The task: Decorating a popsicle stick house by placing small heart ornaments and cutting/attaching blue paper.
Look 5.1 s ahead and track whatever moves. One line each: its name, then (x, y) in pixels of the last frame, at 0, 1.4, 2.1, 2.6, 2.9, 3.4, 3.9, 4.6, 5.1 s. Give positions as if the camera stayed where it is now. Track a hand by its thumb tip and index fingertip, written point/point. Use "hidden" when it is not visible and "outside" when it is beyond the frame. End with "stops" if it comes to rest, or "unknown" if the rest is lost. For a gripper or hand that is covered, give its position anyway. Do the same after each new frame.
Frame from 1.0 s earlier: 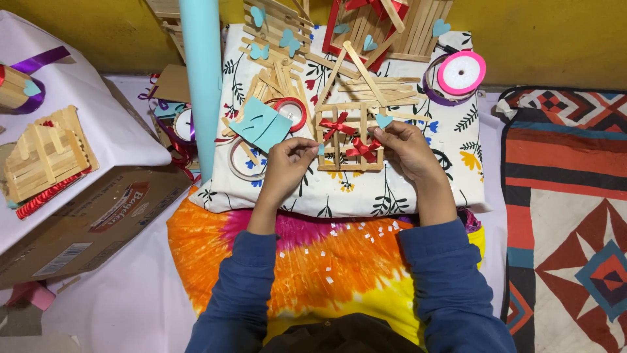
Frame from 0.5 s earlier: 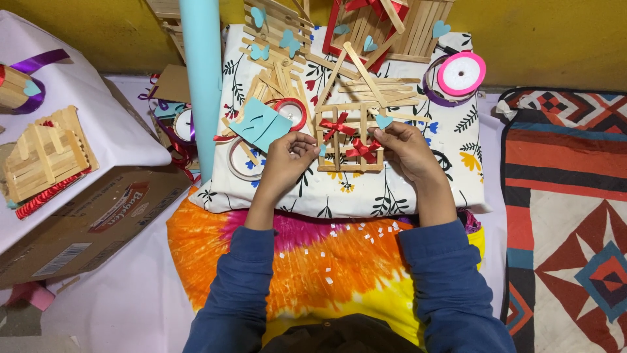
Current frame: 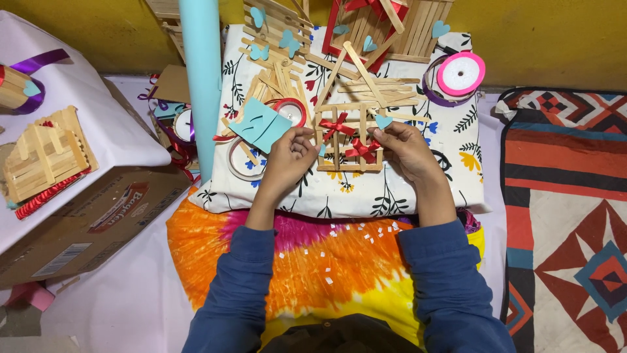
popsicle stick house frame with red bows: (350, 126) (344, 152) (342, 168) (336, 170) (338, 173) (352, 181) stops
small blue paper heart: hidden hidden (374, 133) (374, 133) (373, 133) (367, 130) (350, 144) (347, 148) hidden
white tape roll: (249, 159) (249, 159) (249, 159) (249, 159) (249, 159) (249, 159) (249, 159) (251, 161) (270, 169)
left hand: (317, 148)/(311, 134) (321, 160)/(317, 159) (319, 131)/(330, 136) (315, 128)/(328, 135) (322, 133)/(332, 135) (344, 142)/(332, 136) (349, 141)/(347, 138) (270, 175)/(268, 172) (287, 191)/(285, 175)
right hand: (375, 133)/(372, 135) (391, 119)/(373, 123) (367, 145)/(365, 144) (410, 125)/(409, 119) (378, 133)/(384, 119) (366, 132)/(367, 124) (348, 145)/(348, 138) (359, 146)/(357, 137) (342, 146)/(342, 140)

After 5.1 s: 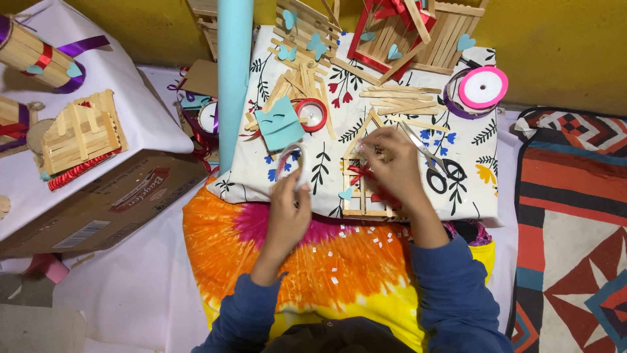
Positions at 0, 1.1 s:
white tape roll: (290, 165) (302, 176)
right hand: (361, 149)/(361, 142) (446, 180)/(456, 173)

